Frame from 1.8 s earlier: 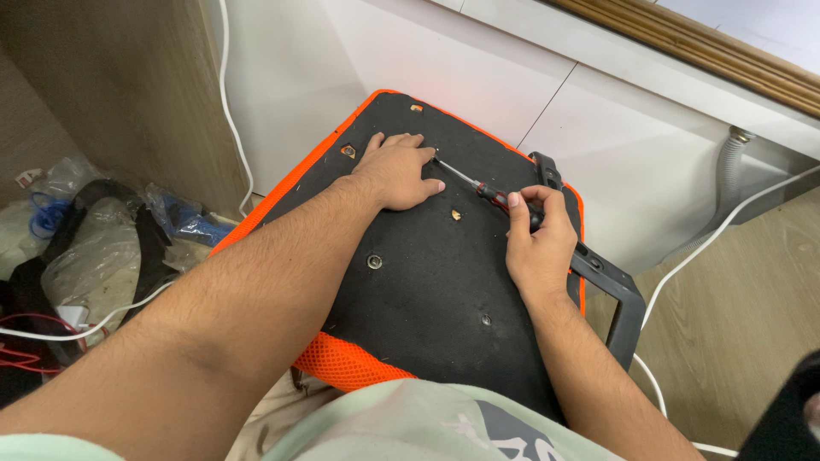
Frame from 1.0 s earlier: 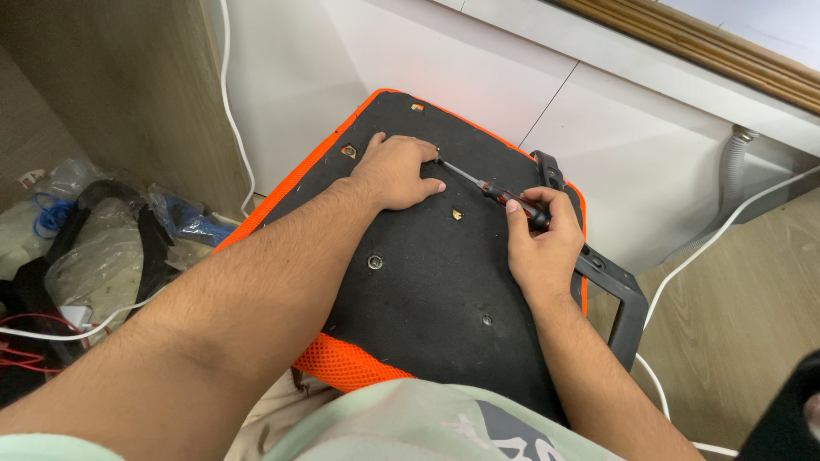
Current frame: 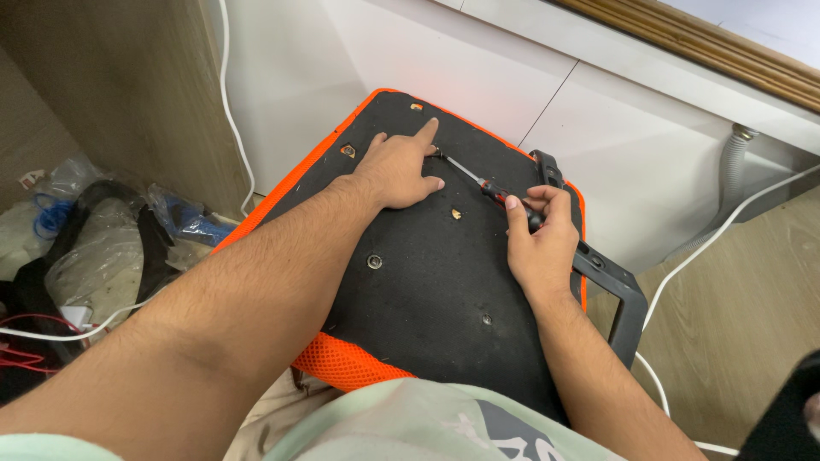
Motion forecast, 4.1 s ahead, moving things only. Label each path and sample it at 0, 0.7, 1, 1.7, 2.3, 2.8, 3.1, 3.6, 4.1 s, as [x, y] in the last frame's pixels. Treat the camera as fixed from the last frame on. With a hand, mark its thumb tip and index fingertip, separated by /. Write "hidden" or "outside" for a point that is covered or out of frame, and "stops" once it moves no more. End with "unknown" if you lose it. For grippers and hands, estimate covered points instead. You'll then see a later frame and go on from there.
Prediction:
left hand: [437, 185]/[430, 119] [436, 184]/[431, 120] [435, 184]/[432, 124] [435, 184]/[431, 123] [437, 184]/[435, 136] [438, 185]/[437, 153] stops
right hand: [513, 202]/[532, 195] [519, 200]/[520, 204] [522, 198]/[522, 202] [519, 199]/[521, 196] [524, 205]/[525, 192] [529, 204]/[532, 190] [534, 193]/[531, 195] [518, 206]/[541, 187] [520, 193]/[540, 186]

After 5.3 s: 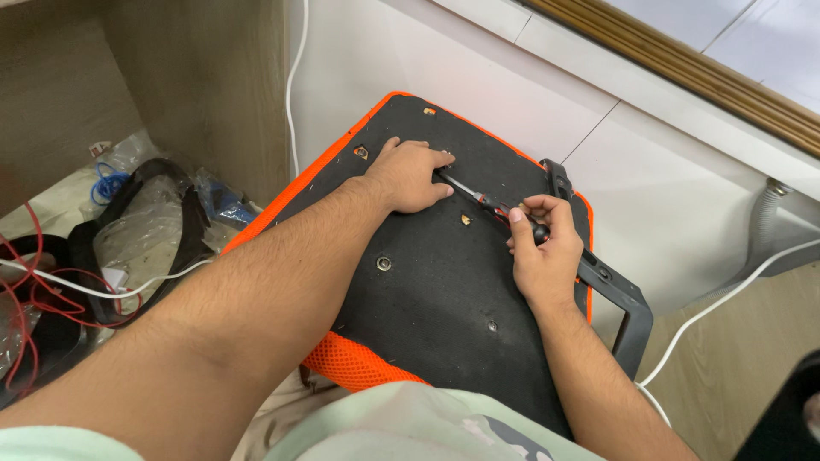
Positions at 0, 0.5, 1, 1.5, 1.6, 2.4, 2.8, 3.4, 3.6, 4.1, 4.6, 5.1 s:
red and black screwdriver: [493, 206] [503, 204] [504, 208] [504, 209] [505, 208] [498, 208] [496, 210] [495, 207] [494, 207] [496, 205] [496, 206] [502, 188]
right hand: [514, 212]/[526, 205] [530, 210]/[533, 209] [530, 213]/[534, 213] [532, 214]/[547, 210] [533, 214]/[551, 208] [512, 220]/[544, 202] [510, 221]/[530, 225] [509, 221]/[523, 232] [511, 217]/[527, 230] [513, 214]/[531, 217] [514, 215]/[521, 229] [508, 200]/[526, 191]

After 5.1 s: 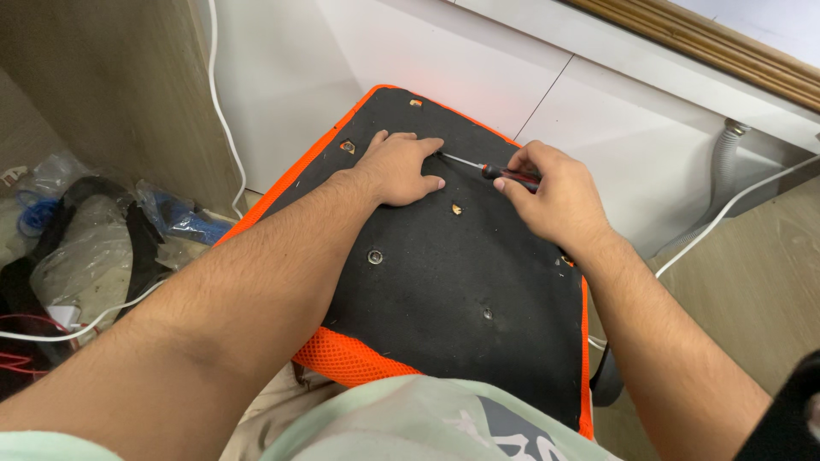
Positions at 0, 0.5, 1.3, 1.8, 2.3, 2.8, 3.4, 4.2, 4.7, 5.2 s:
red and black screwdriver: [493, 173] [491, 175] [490, 172] [489, 170] [485, 170] [484, 184] [486, 193] [484, 192] [485, 193] [503, 186]
left hand: [439, 185]/[437, 144] [439, 186]/[437, 146] [438, 187]/[437, 149] [437, 188]/[436, 150] [438, 188]/[436, 151] [439, 188]/[437, 152] [435, 183]/[431, 133] [430, 167]/[438, 146] [438, 177]/[440, 161] [439, 182]/[439, 169]
right hand: [500, 185]/[518, 174] [496, 189]/[516, 176] [487, 185]/[519, 180] [488, 184]/[515, 180] [485, 175]/[515, 188] [487, 181]/[504, 206] [486, 205]/[506, 201] [484, 208]/[497, 200] [487, 207]/[498, 202] [507, 195]/[519, 199]

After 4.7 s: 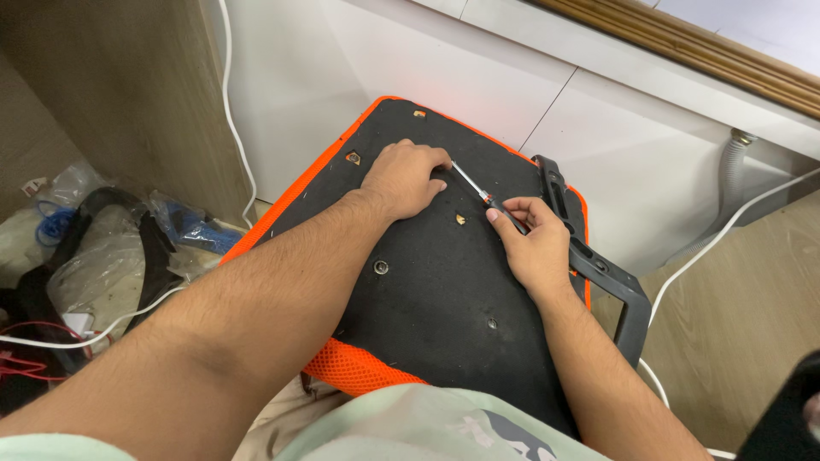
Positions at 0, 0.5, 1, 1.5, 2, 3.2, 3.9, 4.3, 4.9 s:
red and black screwdriver: [491, 201] [508, 194] [498, 197] [494, 201] [487, 200] stops
left hand: [444, 185]/[445, 169] [445, 190]/[445, 177] [455, 195]/[458, 173] [451, 183]/[451, 182] [435, 162]/[433, 163] [431, 162]/[435, 162] [437, 176]/[435, 156] stops
right hand: [492, 215]/[503, 210] [512, 202]/[524, 207] [503, 207]/[514, 208] [496, 214]/[514, 206] [492, 220]/[507, 206] stops

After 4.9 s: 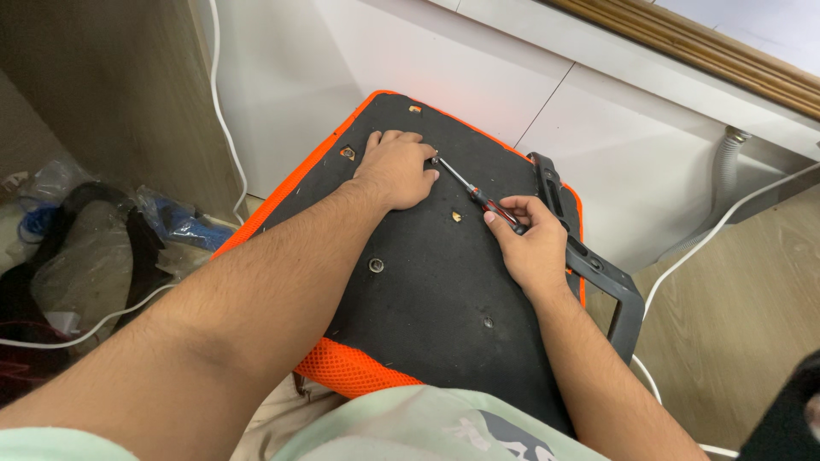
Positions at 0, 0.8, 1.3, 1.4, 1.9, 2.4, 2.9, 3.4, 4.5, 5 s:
right hand: [489, 218]/[502, 207] [490, 218]/[502, 207] [509, 203]/[510, 206] [515, 204]/[516, 205] [517, 202]/[517, 204] [504, 204]/[511, 200] [494, 214]/[503, 195] [511, 206]/[521, 193] [507, 206]/[516, 195] [504, 207]/[514, 196]

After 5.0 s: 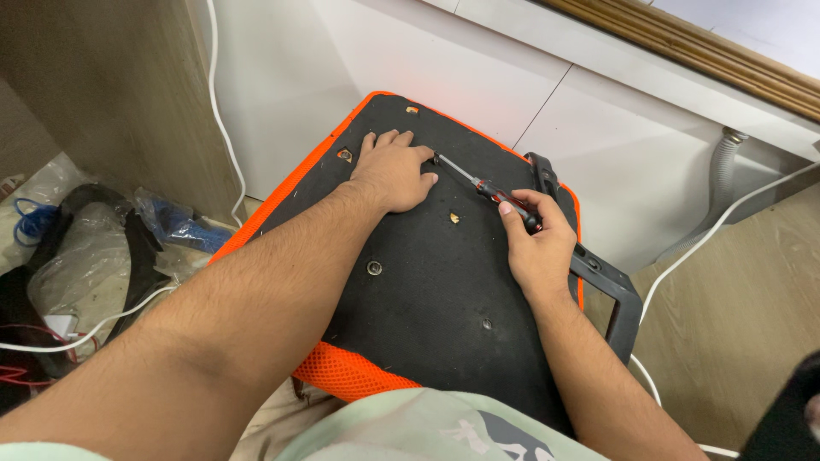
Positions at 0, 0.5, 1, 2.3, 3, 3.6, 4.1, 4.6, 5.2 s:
right hand: [503, 207]/[513, 196] [512, 206]/[516, 201] [505, 206]/[511, 200] [511, 212]/[520, 202] [511, 209]/[519, 197] [514, 196]/[520, 193] [505, 213]/[529, 190] stops

